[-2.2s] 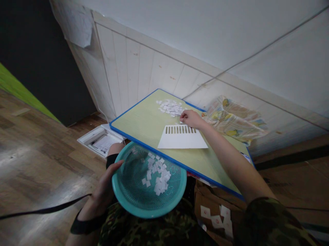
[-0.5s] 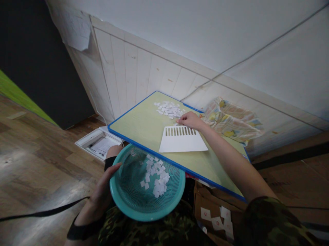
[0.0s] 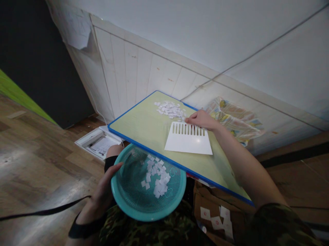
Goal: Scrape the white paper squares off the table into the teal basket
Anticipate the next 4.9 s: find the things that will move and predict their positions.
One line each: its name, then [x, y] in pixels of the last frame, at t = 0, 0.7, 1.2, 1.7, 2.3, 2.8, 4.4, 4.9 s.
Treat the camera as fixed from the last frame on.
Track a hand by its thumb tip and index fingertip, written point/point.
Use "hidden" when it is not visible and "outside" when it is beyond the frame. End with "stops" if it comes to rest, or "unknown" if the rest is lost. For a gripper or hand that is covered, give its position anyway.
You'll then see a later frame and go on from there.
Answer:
white slotted plastic scraper: [189, 139] [196, 127] [195, 127] [192, 145] [193, 159] [194, 148] [157, 125] [183, 113]
left hand: [126, 164]/[131, 161] [129, 165]/[133, 161] [128, 165]/[132, 163] [128, 164]/[132, 162] [128, 164]/[132, 168] [127, 165]/[132, 167] [126, 164]/[124, 167] [121, 164]/[122, 165]
right hand: [183, 121]/[189, 127] [195, 110]/[201, 114] [196, 113]/[201, 116] [192, 132]/[198, 136] [194, 143]/[200, 147] [196, 137]/[201, 140] [164, 128]/[162, 129] [188, 110]/[188, 110]

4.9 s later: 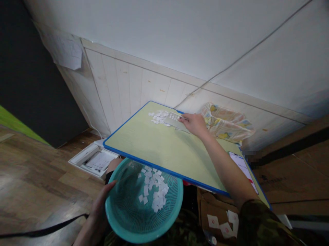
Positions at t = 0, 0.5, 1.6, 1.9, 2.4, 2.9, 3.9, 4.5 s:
white slotted plastic scraper: [176, 122] [184, 119] [178, 121] [178, 123] [182, 127] [189, 125] [188, 127] [191, 129]
right hand: [180, 119]/[180, 118] [188, 115]/[188, 114] [181, 118]/[180, 117] [180, 120]/[179, 118] [184, 123]/[183, 123] [191, 120]/[187, 117] [190, 121]/[187, 118] [189, 114]/[189, 118]

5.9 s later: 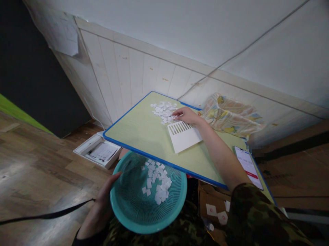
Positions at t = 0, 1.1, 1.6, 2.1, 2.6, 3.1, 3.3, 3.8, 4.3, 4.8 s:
white slotted plastic scraper: [184, 136] [183, 132] [186, 136] [185, 135] [186, 136] [186, 136] [187, 137] [191, 147] [191, 151] [180, 139]
right hand: [174, 119]/[172, 117] [176, 115]/[176, 114] [175, 118]/[177, 119] [175, 118]/[174, 119] [176, 119]/[177, 120] [176, 118]/[175, 119] [175, 119]/[177, 121] [176, 129]/[173, 126] [177, 131]/[176, 130] [169, 122]/[167, 118]

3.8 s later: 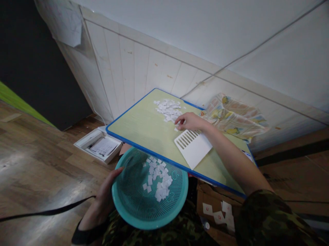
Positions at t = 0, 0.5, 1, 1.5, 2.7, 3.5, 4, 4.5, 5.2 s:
white slotted plastic scraper: [193, 147] [194, 150] [182, 138] [182, 135] [184, 136] [187, 133] [188, 133] [187, 132] [176, 129]
left hand: [125, 169]/[130, 163] [126, 170]/[130, 166] [127, 169]/[131, 164] [125, 169]/[130, 164] [124, 169]/[126, 170] [125, 169]/[131, 165] [125, 170]/[130, 168] [125, 169]/[131, 165] [125, 169]/[131, 163]
right hand: [179, 128]/[176, 125] [180, 129]/[179, 129] [172, 120]/[170, 116] [175, 117]/[171, 114] [174, 119]/[172, 118] [177, 116]/[178, 117] [179, 117]/[178, 117] [177, 115]/[178, 115] [168, 115]/[166, 113]

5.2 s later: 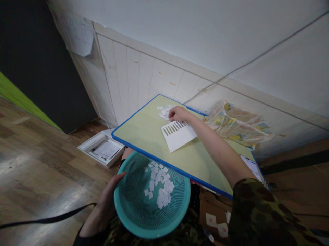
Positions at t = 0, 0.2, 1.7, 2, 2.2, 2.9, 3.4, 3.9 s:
white slotted plastic scraper: [178, 135] [182, 133] [197, 141] [192, 143] [192, 143] [195, 137] [192, 135] [194, 137]
right hand: [171, 120]/[169, 118] [173, 119]/[173, 118] [188, 126]/[184, 121] [181, 127]/[181, 125] [182, 126]/[182, 125] [188, 122]/[186, 118] [185, 121]/[184, 120] [187, 124]/[186, 121]

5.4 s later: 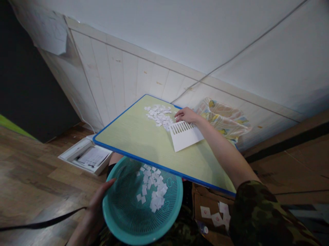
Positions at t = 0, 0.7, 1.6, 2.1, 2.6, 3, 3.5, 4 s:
white slotted plastic scraper: [186, 135] [183, 141] [181, 136] [185, 135] [187, 131] [188, 132] [188, 133] [193, 126]
left hand: [118, 181]/[122, 176] [119, 179]/[120, 180] stops
right hand: [177, 120]/[175, 119] [171, 124]/[173, 125] [170, 120]/[175, 123] [170, 120]/[176, 123] [174, 121]/[176, 121] [176, 124]/[175, 123] [176, 127]/[174, 124] [181, 121]/[179, 118]

